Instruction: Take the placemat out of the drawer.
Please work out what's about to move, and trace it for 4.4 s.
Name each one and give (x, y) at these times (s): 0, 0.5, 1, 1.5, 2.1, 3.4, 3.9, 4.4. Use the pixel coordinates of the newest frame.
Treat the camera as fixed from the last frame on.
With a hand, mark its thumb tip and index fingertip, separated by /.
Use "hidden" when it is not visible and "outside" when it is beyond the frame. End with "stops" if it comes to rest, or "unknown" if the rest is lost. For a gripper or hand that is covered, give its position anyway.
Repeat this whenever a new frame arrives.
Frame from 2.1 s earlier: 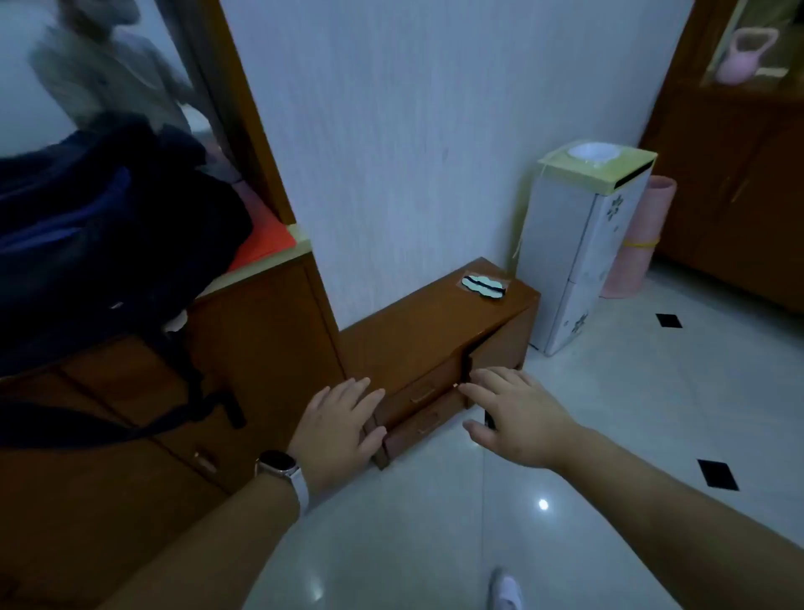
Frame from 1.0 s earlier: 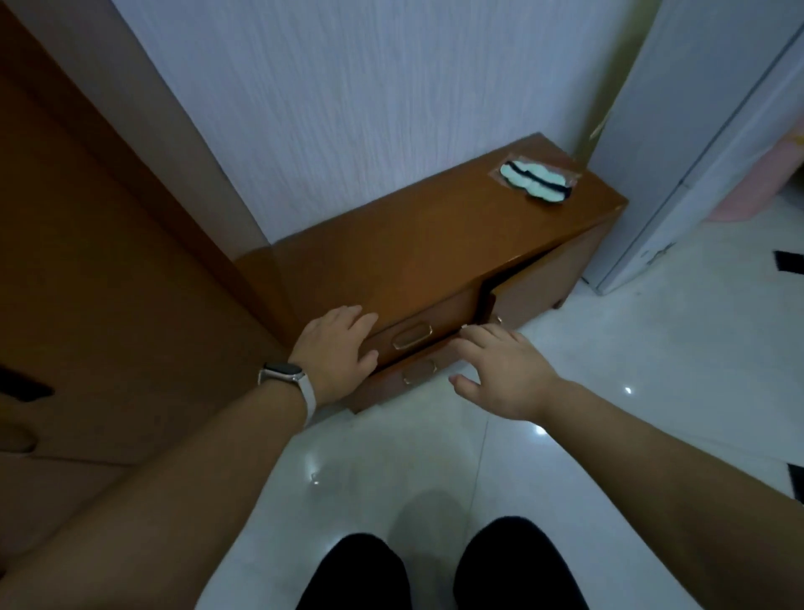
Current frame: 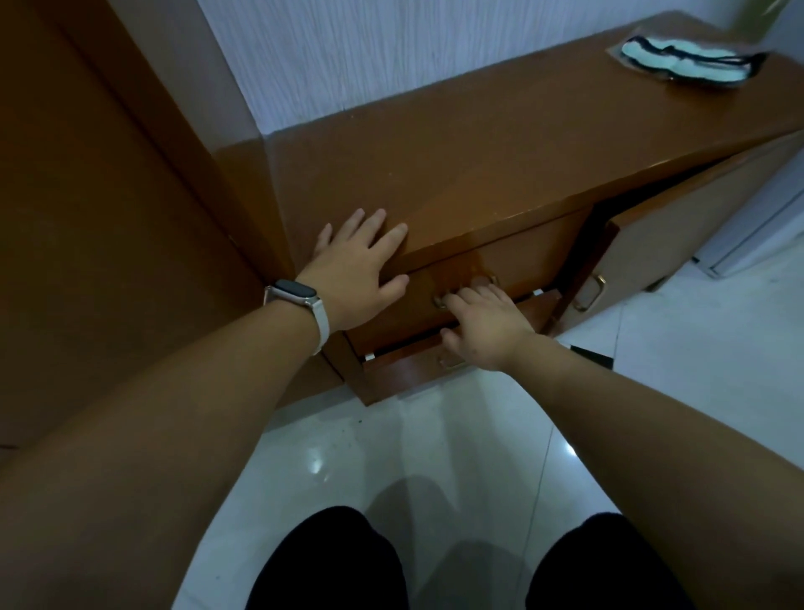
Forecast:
wooden drawer with metal handle: (462, 284) (489, 320) (512, 368) (522, 385) (526, 386) (507, 355) stops
left hand: (407, 271)/(404, 219) (415, 281)/(408, 225) (413, 284)/(407, 224) (411, 284)/(408, 224) (413, 288)/(406, 225) (514, 356)/(484, 339) (535, 379)/(503, 367) (528, 385)/(496, 377)
right hand: (442, 329)/(443, 301) (472, 386)/(475, 367) (511, 455)/(509, 422) (525, 479)/(524, 444) (558, 457)/(548, 430) (653, 304)/(662, 315) (618, 317)/(625, 306) (583, 294)/(604, 282)

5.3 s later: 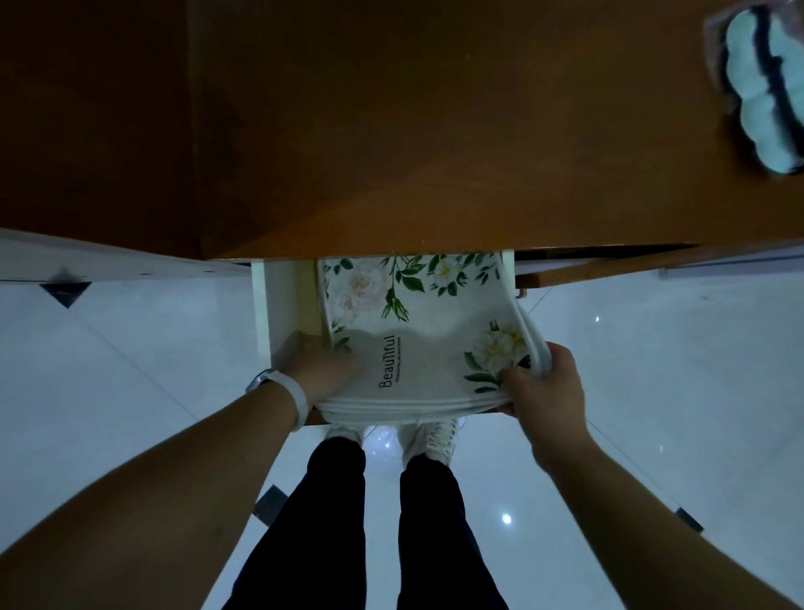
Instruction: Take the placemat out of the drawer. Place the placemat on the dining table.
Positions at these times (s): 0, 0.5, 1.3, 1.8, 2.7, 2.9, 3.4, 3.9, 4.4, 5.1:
white floral "Beautiful" placemat: (421, 330) (412, 328) (410, 387) (482, 431) hidden hidden hidden hidden hidden hidden
stack of floral placemats: (421, 400) (411, 406) (407, 528) outside hidden hidden hidden hidden hidden hidden
left hand: (362, 356)/(344, 361) (358, 345)/(345, 339) (327, 433)/(313, 401) (343, 555)/(330, 471) unknown
right hand: (506, 376)/(525, 350) (481, 324)/(500, 301) (533, 427)/(550, 406) outside unknown

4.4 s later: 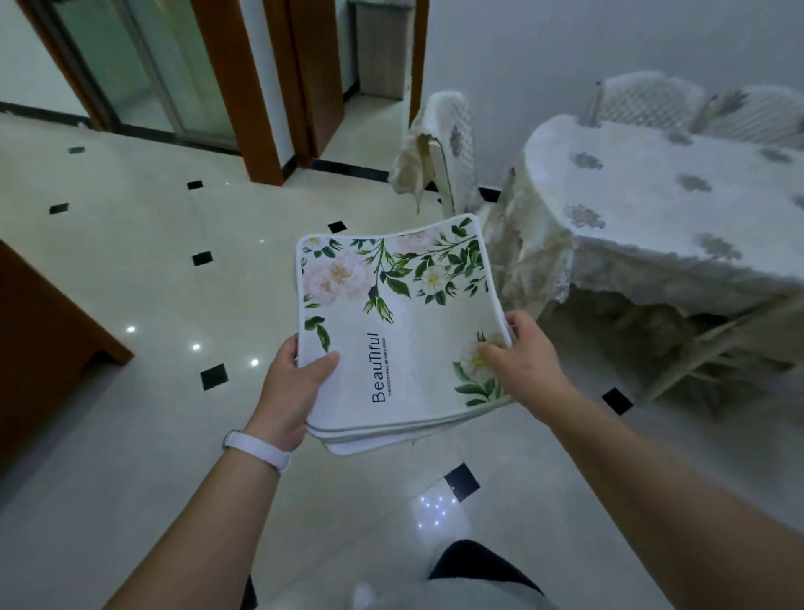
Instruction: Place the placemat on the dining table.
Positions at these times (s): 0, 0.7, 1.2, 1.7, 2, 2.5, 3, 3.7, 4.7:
white floral "Beautiful" placemat: (400, 327) (519, 214) (542, 176) (527, 131) (535, 115) (560, 113) (589, 124) (590, 150) (592, 144)
stack of floral placemats: (396, 430) (465, 319) (492, 278) (494, 226) (500, 209) (522, 200) (546, 203) (542, 219) (570, 179)
left hand: (337, 354)/(328, 338) (469, 220)/(463, 209) (499, 178)/(493, 170) (492, 129)/(489, 125) (502, 112)/(503, 104) (530, 107)/(529, 105) (562, 120)/(562, 115) (557, 143)/(556, 144) (560, 130)/(560, 127)
right hand: (482, 342)/(492, 326) (575, 241)/(583, 232) (589, 201)/(598, 194) (564, 147)/(573, 145) (567, 133)/(578, 132) (587, 132)/(597, 132) (616, 144)/(624, 143) (616, 166)/(624, 173) (622, 161)/(627, 162)

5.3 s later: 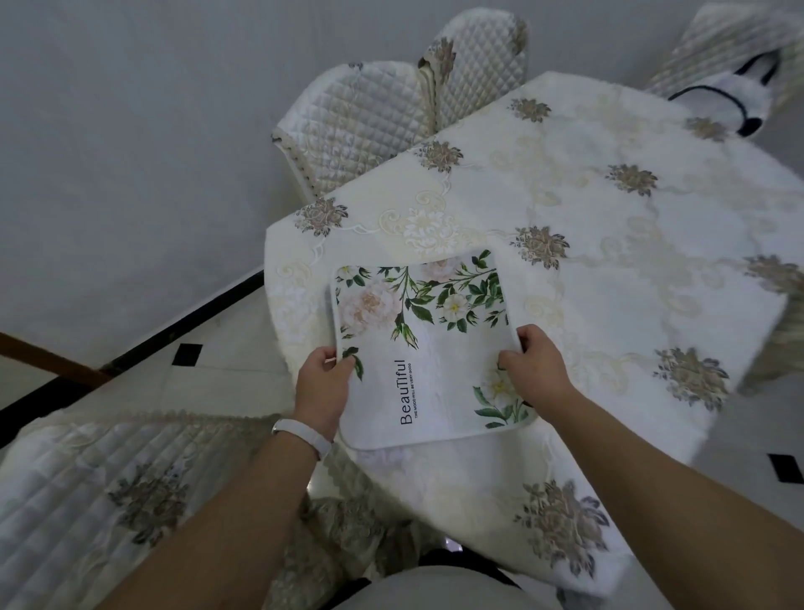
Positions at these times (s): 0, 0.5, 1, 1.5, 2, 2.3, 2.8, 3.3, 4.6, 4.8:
white floral "Beautiful" placemat: (427, 350) (492, 403) (681, 510) outside outside outside outside outside outside outside
left hand: (350, 357)/(349, 354) (410, 393)/(412, 382) (568, 469)/(568, 453) outside outside outside outside outside outside outside
right hand: (506, 355)/(508, 343) (589, 431)/(595, 414) outside outside outside outside outside outside outside outside

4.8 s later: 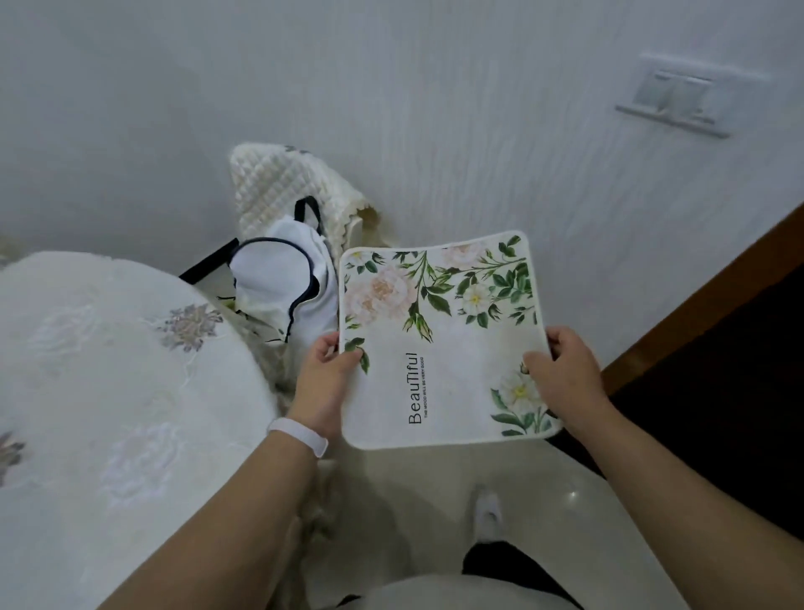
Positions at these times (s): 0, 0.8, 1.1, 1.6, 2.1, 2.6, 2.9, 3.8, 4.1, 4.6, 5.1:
white floral "Beautiful" placemat: (443, 342) (328, 273) (264, 304) (173, 315) (145, 367) (150, 381) (154, 380) (150, 388) (158, 393) (171, 394) (173, 400)
left hand: (360, 353)/(353, 340) (296, 265)/(286, 257) (220, 311)/(207, 309) (101, 345)/(84, 342) (63, 402)/(45, 402) (54, 401)/(46, 399) (50, 405)/(46, 402) (20, 418)/outside (97, 356)/(75, 357) (74, 343)/(43, 339) (41, 352)/outside
right hand: (530, 355)/(532, 339) (400, 216)/(395, 207) (325, 232)/(317, 223) (200, 236)/(191, 229) (150, 278)/(141, 275) (172, 299)/(168, 297) (176, 301)/(178, 298) (166, 302)/(172, 300) (145, 321)/(136, 320) (88, 346)/(67, 340) (103, 316)/(85, 304)

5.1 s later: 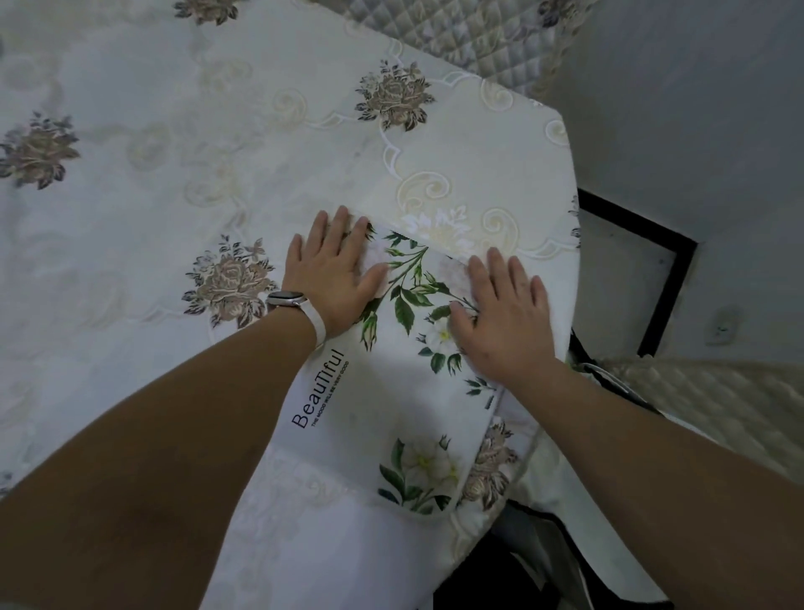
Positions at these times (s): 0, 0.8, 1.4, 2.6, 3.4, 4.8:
white floral "Beautiful" placemat: (396, 362) (391, 335) (394, 335) (394, 304) (394, 304) hidden
left hand: (380, 262)/(361, 215) (373, 432)/(378, 380) (279, 456)/(260, 395) outside outside outside
right hand: (457, 302)/(476, 257) (382, 437)/(398, 378) (417, 502)/(432, 438) outside outside outside

